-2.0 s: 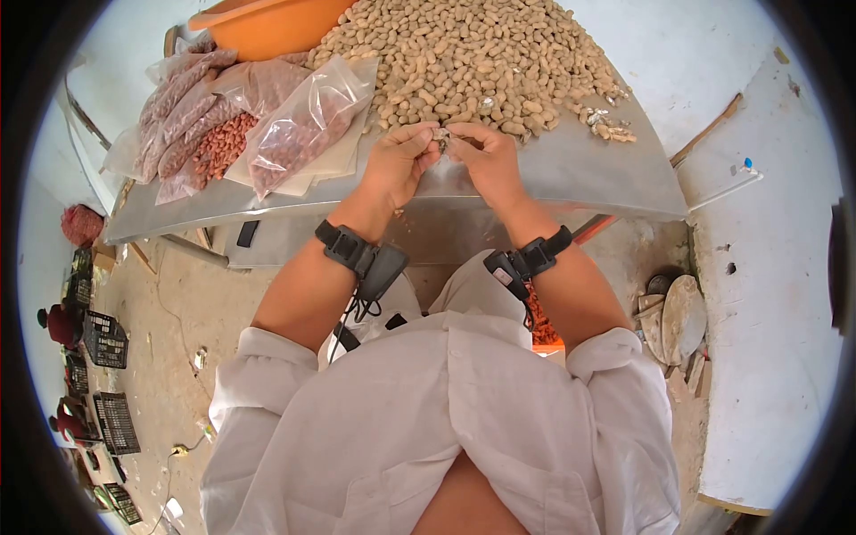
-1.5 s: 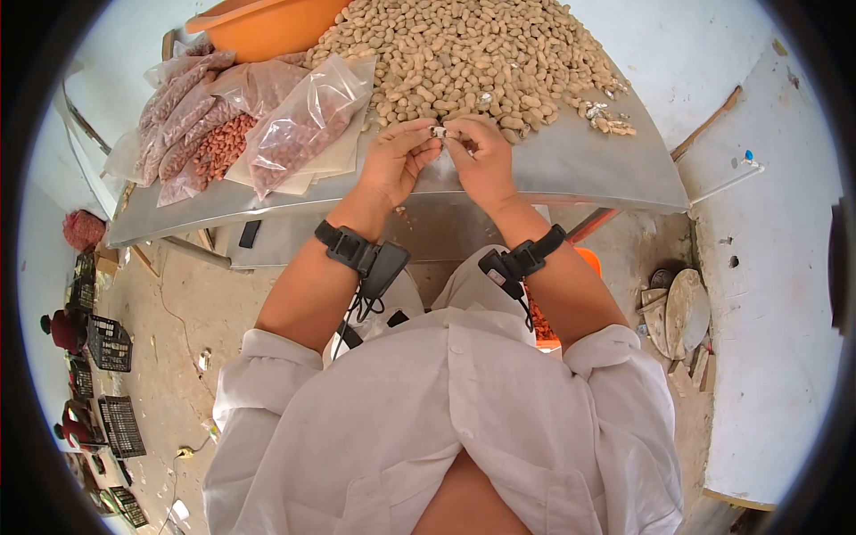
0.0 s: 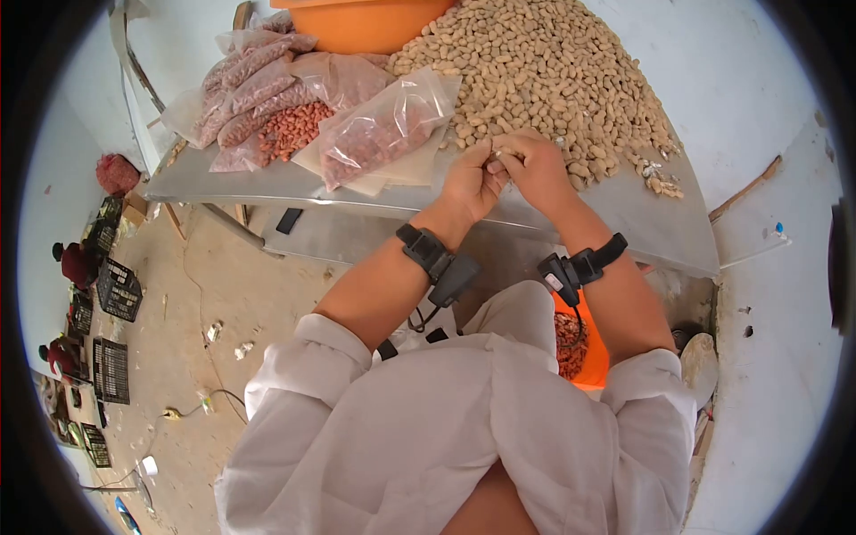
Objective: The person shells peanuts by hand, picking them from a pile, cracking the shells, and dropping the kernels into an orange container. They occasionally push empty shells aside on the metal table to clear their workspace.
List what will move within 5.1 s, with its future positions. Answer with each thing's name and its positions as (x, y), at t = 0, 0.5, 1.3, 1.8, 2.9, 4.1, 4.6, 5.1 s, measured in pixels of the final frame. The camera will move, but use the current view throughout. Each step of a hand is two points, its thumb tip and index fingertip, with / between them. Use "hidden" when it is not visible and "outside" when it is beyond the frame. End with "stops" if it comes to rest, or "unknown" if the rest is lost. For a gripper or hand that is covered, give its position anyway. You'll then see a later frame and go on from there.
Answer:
peanut pod: (496, 152) (507, 154) (521, 158) (527, 156) (524, 148) (524, 152) (531, 149) (524, 147)
left hand: (489, 140)/(498, 145) (496, 146)/(503, 141) (518, 163)/(515, 145) (518, 157)/(521, 146) (510, 154)/(516, 149) (523, 157)/(526, 161) (529, 159)/(530, 158) (524, 150)/(527, 160)
right hand: (507, 155)/(499, 142) (515, 160)/(508, 144) (530, 161)/(521, 163) (539, 156)/(533, 159) (537, 150)/(537, 146) (527, 160)/(527, 156) (539, 151)/(529, 152) (534, 154)/(529, 151)

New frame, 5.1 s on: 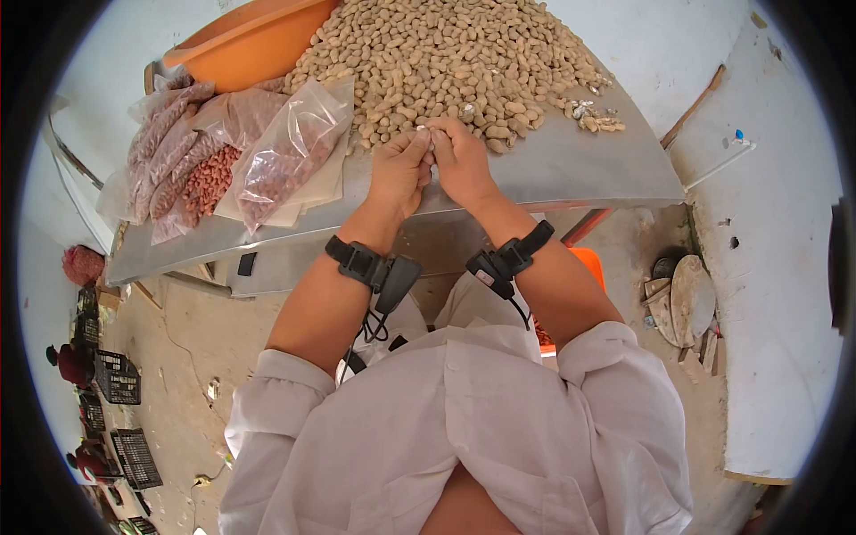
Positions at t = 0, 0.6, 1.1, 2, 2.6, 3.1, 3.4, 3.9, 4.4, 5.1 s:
peanut pod: hidden hidden hidden hidden (519, 122) (495, 111) (434, 140) (439, 107) (429, 96) (427, 86)
left hand: (423, 132)/(429, 141) (424, 132)/(436, 140) (417, 128)/(420, 126) (387, 129)/(405, 136) (396, 129)/(410, 136) (430, 137)/(436, 131) (428, 136)/(434, 131) (434, 104)/(445, 109) (428, 94)/(437, 104) (405, 85)/(421, 86)
right hand: (435, 133)/(431, 130) (445, 129)/(438, 133) (432, 128)/(425, 135) (429, 120)/(433, 116) (527, 124)/(520, 115) (494, 118)/(496, 112) (439, 147)/(438, 137) (446, 116)/(440, 105) (430, 103)/(423, 91) (435, 87)/(429, 71)

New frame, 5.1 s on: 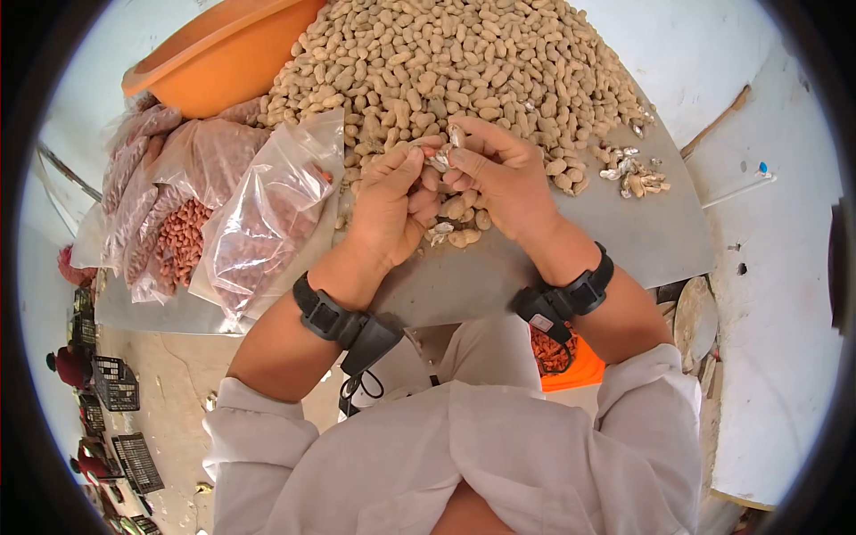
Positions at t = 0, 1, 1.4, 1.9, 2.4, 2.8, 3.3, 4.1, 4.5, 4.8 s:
peanut pod: (445, 150) (534, 153) (624, 172) hidden hidden hidden hidden hidden hidden hidden
peanut pod: hidden hidden hidden (531, 149) (433, 147) (429, 143) (435, 147) (427, 154) (622, 142) hidden
left hand: (414, 147)/(436, 149) (399, 149)/(420, 141) (402, 147)/(424, 142) (420, 155)/(437, 139) (437, 162)/(440, 129) (424, 149)/(442, 144) (412, 147)/(429, 155) (421, 158)/(436, 165) (418, 154)/(443, 149) (410, 149)/(433, 146)
right hand: (459, 156)/(449, 124) (546, 167)/(533, 140) (611, 175)/(603, 157) (538, 158)/(523, 151) (437, 151)/(423, 151) (436, 163)/(420, 141) (440, 160)/(425, 135) (445, 163)/(426, 140) (623, 141)/(617, 121) (585, 168)/(582, 161)

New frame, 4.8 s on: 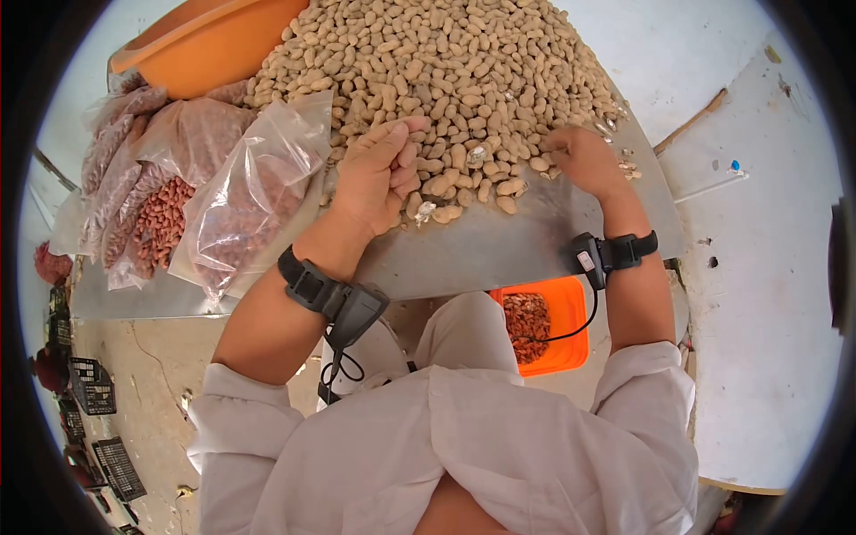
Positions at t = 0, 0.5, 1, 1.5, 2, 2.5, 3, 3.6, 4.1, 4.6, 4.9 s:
peanut pod: hidden (544, 142) (428, 123) (428, 121) (430, 127) (418, 128) (407, 128) (417, 145) (425, 133) (437, 125) (584, 121)
handful of red peanut kernels: hidden hidden hidden (389, 143) (393, 148) (396, 152) (399, 156) (399, 163) (406, 165) (412, 166) hidden
left hand: (401, 125)/(422, 124) (410, 130)/(427, 125) (416, 127)/(426, 116) (422, 131)/(422, 115) (423, 133)/(434, 127) (405, 128)/(422, 131) (397, 128)/(408, 143) (402, 133)/(408, 147) (407, 131)/(416, 146) (414, 134)/(425, 141) (409, 131)/(423, 135)
right hand: (562, 153)/(559, 147) (553, 141)/(550, 131) (432, 130)/(429, 117) (434, 125)/(423, 120) (433, 139)/(422, 112) (431, 140)/(422, 114) (428, 146)/(415, 124) (434, 145)/(414, 133) (429, 141)/(415, 125) (447, 128)/(439, 113) (579, 117)/(577, 106)

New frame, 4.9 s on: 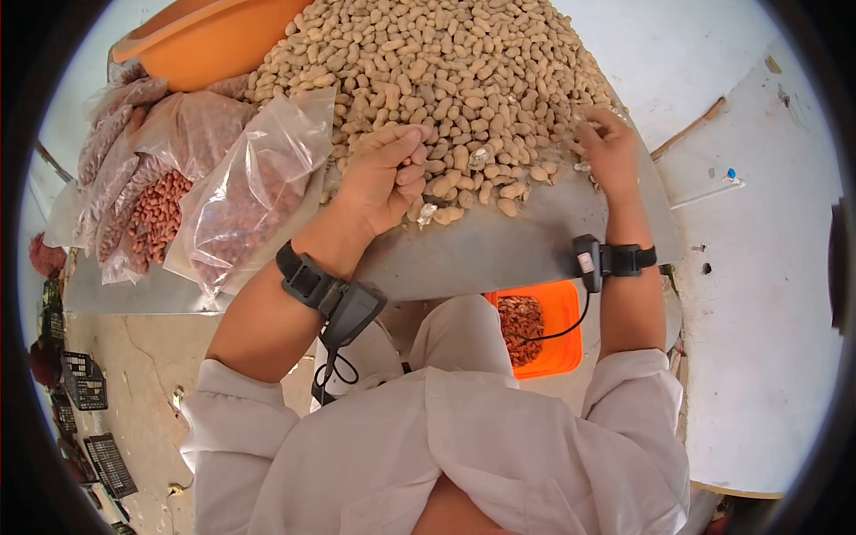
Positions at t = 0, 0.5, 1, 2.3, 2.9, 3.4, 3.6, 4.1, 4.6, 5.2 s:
peanut pod: hidden hidden hidden hidden hidden (558, 125) (561, 109) (412, 109) (421, 121) (414, 114)
left hand: (414, 131)/(428, 135) (408, 127)/(421, 134) (416, 132)/(425, 139) (422, 135)/(434, 141) (419, 135)/(432, 139) (419, 134)/(431, 141) (418, 134)/(429, 137) (408, 122)/(416, 110) (425, 135)/(433, 141) (411, 124)/(422, 139)
right hand: (581, 123)/(579, 112) (581, 150)/(579, 146) (593, 129)/(590, 129) (597, 128)/(597, 126) (579, 133)/(578, 126) (567, 132)/(560, 123) (557, 117)/(559, 109) (420, 105)/(415, 96) (424, 126)/(420, 124) (427, 115)/(416, 113)

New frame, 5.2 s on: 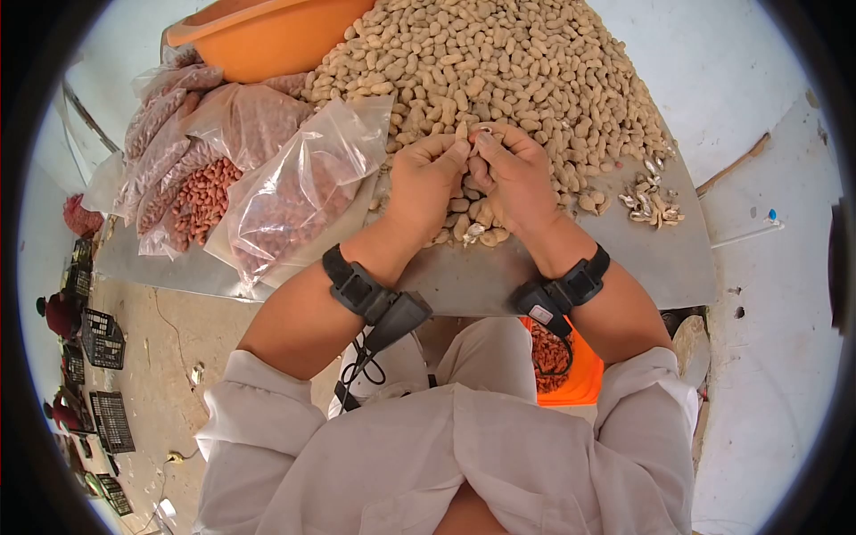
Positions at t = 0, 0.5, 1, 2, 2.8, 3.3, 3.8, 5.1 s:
peanut pod: (469, 132) (445, 127) (465, 131) (483, 129) hidden hidden hidden hidden
peanut pod: hidden hidden hidden hidden (527, 140) (500, 135) (499, 131) (479, 141)
left hand: (466, 142)/(476, 158) (436, 136)/(442, 151) (450, 138)/(459, 145) (451, 137)/(465, 147) (460, 143)/(471, 145) (467, 146)/(475, 138) (469, 148)/(476, 142) (475, 146)/(483, 144)
right hand: (482, 135)/(471, 131) (464, 161)/(457, 143) (473, 147)/(468, 130) (488, 145)/(486, 123) (532, 139)/(524, 122) (498, 146)/(492, 131) (503, 137)/(497, 129) (485, 148)/(473, 133)

